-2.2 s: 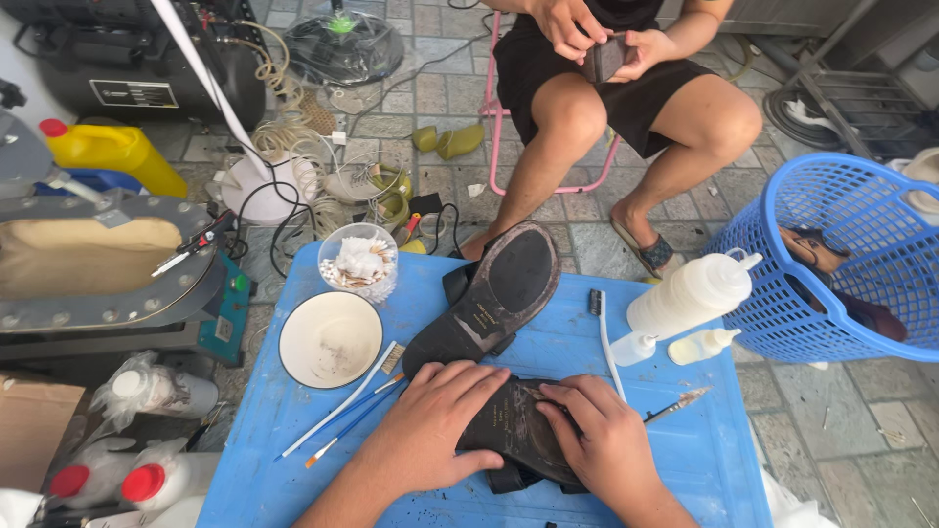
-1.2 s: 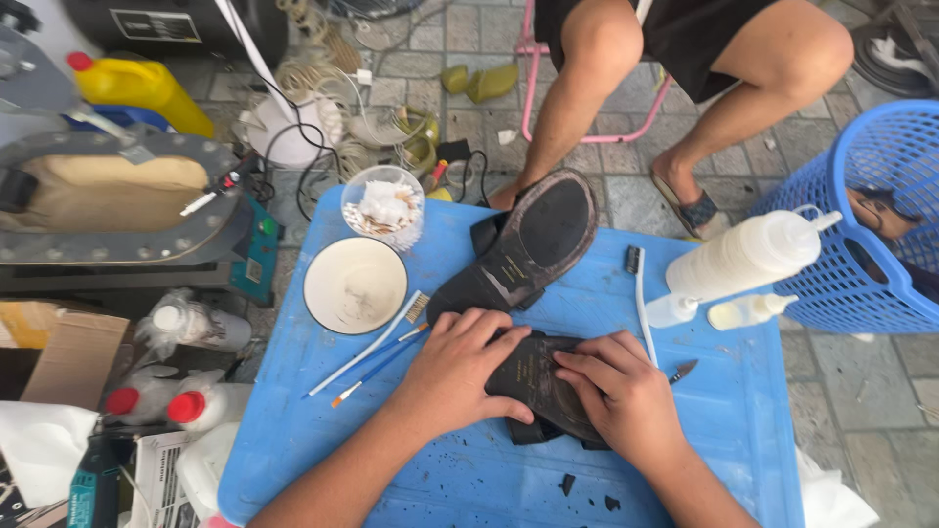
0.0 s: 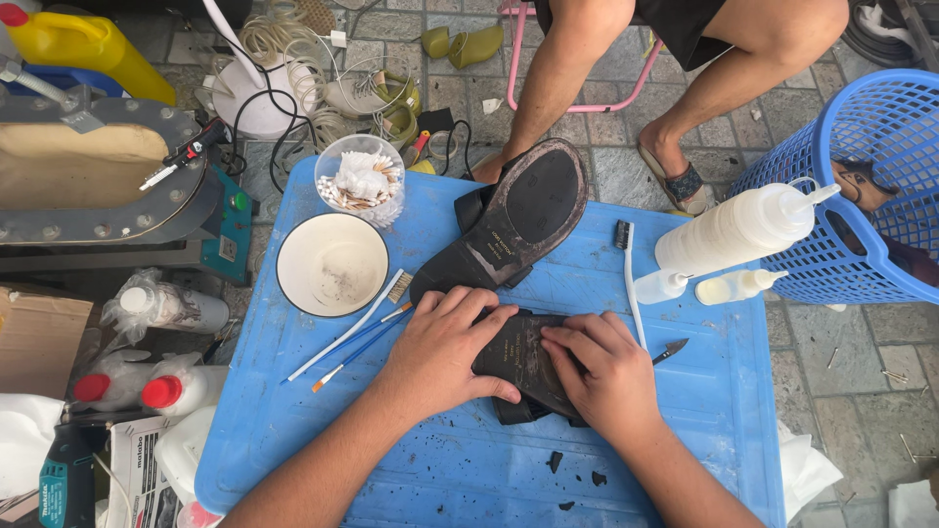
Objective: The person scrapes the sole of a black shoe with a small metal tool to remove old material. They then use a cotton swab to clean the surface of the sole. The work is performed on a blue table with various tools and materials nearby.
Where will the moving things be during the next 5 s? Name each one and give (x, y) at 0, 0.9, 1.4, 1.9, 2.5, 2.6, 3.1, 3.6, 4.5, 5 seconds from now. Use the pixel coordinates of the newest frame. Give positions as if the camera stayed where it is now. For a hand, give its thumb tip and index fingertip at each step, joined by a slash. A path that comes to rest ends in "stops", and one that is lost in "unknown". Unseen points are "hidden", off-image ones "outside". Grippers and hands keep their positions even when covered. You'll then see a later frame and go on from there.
black sandal: (516, 359) (515, 358) (524, 359) (520, 356) (519, 357) (523, 357) (530, 359) (526, 382) stops
small metal scalpel: (663, 355) (662, 353) (672, 349) (667, 355) (662, 380) (674, 376) (678, 368) (675, 355) (646, 343) (647, 341)
left hand: (516, 408)/(509, 311) (516, 405)/(508, 311) (515, 403)/(506, 311) (523, 404)/(507, 313) (524, 411)/(503, 324) (526, 410)/(502, 323) (544, 412)/(498, 335) (547, 392)/(507, 343) (501, 325)/(503, 329) (501, 327)/(500, 332)
right hand: (550, 346)/(549, 332) (551, 341)/(549, 328) (562, 354)/(568, 342) (558, 337)/(560, 329) (551, 351)/(554, 342) (564, 336)/(567, 328) (568, 334)/(570, 324) (578, 348)/(579, 323) (540, 358)/(536, 341) (543, 358)/(532, 336)

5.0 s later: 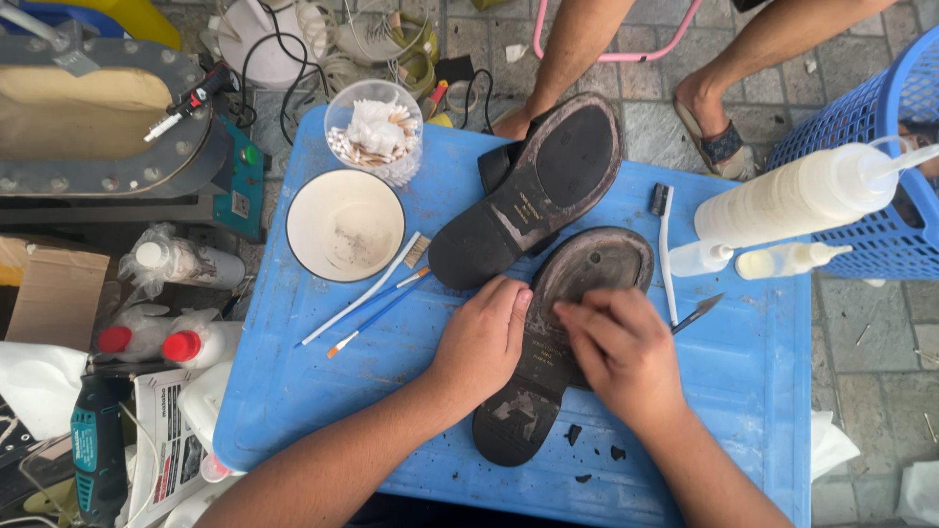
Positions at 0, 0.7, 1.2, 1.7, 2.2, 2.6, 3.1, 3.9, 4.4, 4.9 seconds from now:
small metal scalpel: (688, 317) (688, 320) (700, 335) (690, 328) stops
right hand: (572, 329)/(562, 306) (571, 328)/(562, 303) (578, 323)/(580, 306) (563, 322)/(569, 313) (564, 319)/(570, 312) (566, 312)/(570, 303) (564, 313)/(568, 305) (565, 316)/(568, 308) (568, 309)/(572, 301) (573, 302)/(576, 293)

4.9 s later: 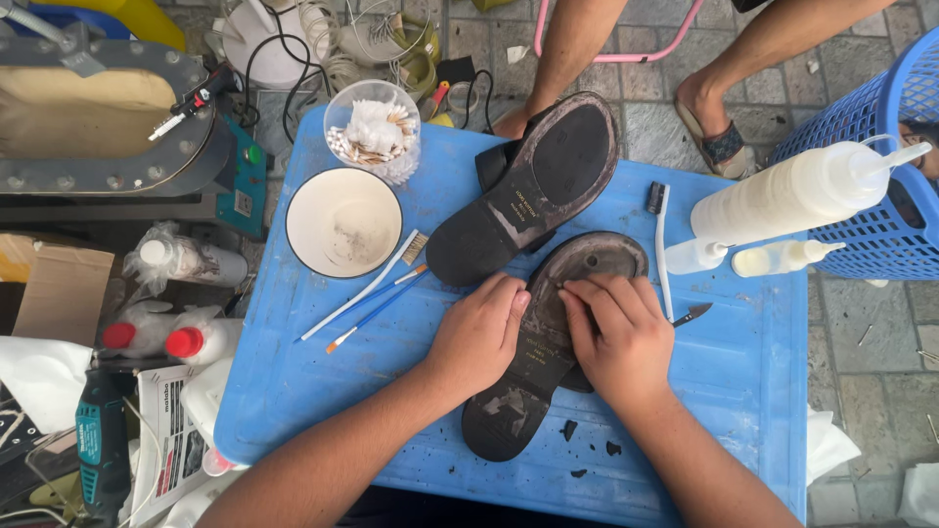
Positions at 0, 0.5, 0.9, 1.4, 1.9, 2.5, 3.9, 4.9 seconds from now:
small metal scalpel: (685, 317) (679, 312) (695, 309) (700, 308) (687, 299) (678, 296) hidden (740, 317)
left hand: (525, 296)/(520, 297) (526, 295)/(521, 298) (527, 299)/(522, 300) (529, 300)/(524, 300) (529, 297)/(524, 300) (527, 298)/(521, 302) (538, 309)/(516, 312) (509, 384)/(530, 283)
right hand: (569, 294)/(572, 286) (560, 306)/(565, 298) (574, 296)/(579, 287) (581, 288)/(587, 279) (569, 309)/(570, 298) (563, 319)/(565, 308) (605, 310)/(607, 297) (621, 332)/(620, 306)

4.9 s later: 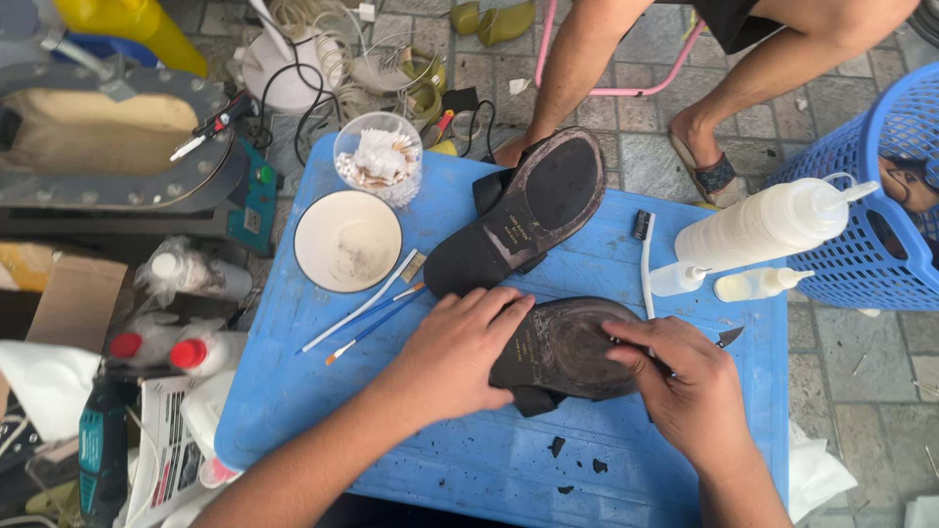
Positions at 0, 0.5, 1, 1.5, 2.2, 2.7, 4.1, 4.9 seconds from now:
small metal scalpel: (725, 340) (708, 339) (684, 348) (694, 358) (688, 364) (695, 363) hidden (598, 366)
left hand: (502, 398)/(525, 300) (509, 396)/(533, 292) (526, 404)/(534, 293) (520, 395)/(537, 296) (522, 396)/(542, 301) (522, 397)/(541, 303) (522, 396)/(541, 299) (553, 353)/(574, 334)
right hand: (612, 351)/(611, 325) (602, 370)/(597, 352) (575, 364)/(578, 351) (568, 352)/(583, 348) (561, 373)/(580, 370) (563, 362)/(584, 357) (577, 348)/(595, 349) (591, 401)/(594, 352)

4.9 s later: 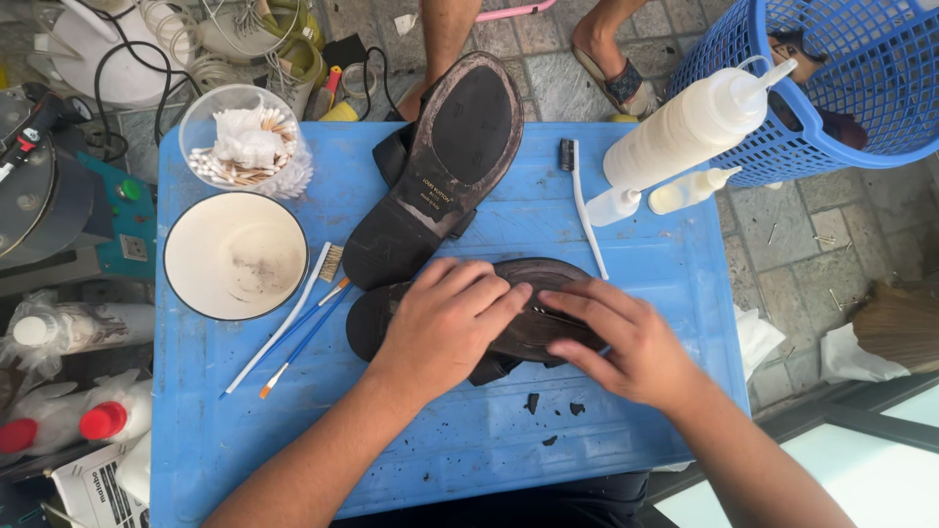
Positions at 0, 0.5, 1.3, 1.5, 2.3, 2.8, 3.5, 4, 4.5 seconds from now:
small metal scalpel: (558, 314) (576, 307) (576, 304) (660, 293) (677, 309) (674, 305) (666, 301) (666, 297) (666, 309)
left hand: (509, 313)/(526, 287) (518, 319)/(531, 287) (515, 315)/(536, 293) (515, 316)/(535, 289) (489, 365)/(492, 255) (490, 364)/(487, 261) stops
right hand: (558, 350)/(550, 300) (588, 317)/(587, 268) (574, 322)/(578, 285) (545, 323)/(547, 288) (547, 316)/(543, 299) (543, 312)/(552, 302) (537, 311)/(545, 304) (539, 310)/(548, 305) (535, 287)/(549, 286)

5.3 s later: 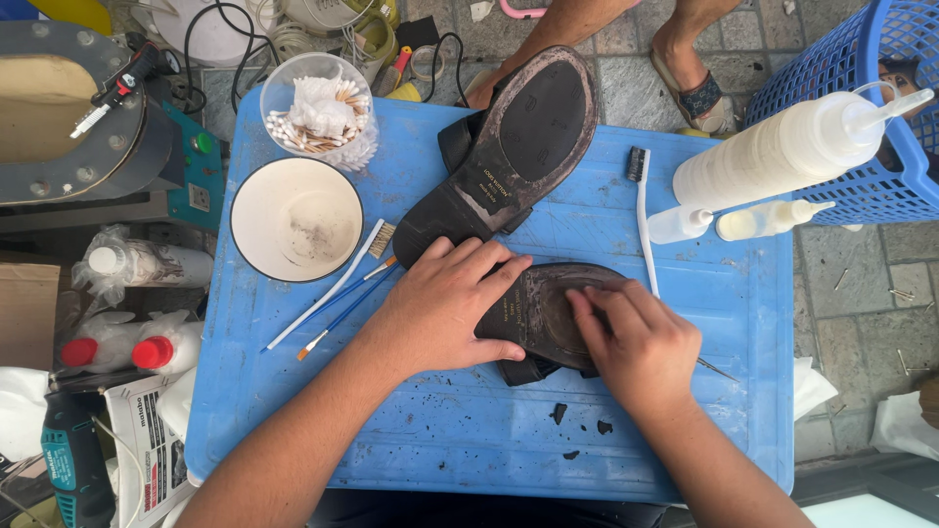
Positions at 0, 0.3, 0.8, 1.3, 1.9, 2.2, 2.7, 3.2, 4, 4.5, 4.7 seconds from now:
small metal scalpel: (709, 367) (708, 360) (699, 355) (697, 355) (700, 351) (706, 334) (706, 310) (702, 299) (696, 300) (697, 311) (692, 309)
right hand: (577, 297)/(593, 298) (577, 291)/(595, 296) (571, 292)/(591, 300) (564, 301)/(583, 308) (568, 296)/(585, 298) (569, 298)/(588, 299) (565, 293)/(585, 292) (558, 291)/(584, 288) (555, 297)/(580, 294) (555, 317)/(580, 312) (554, 329)/(575, 320)

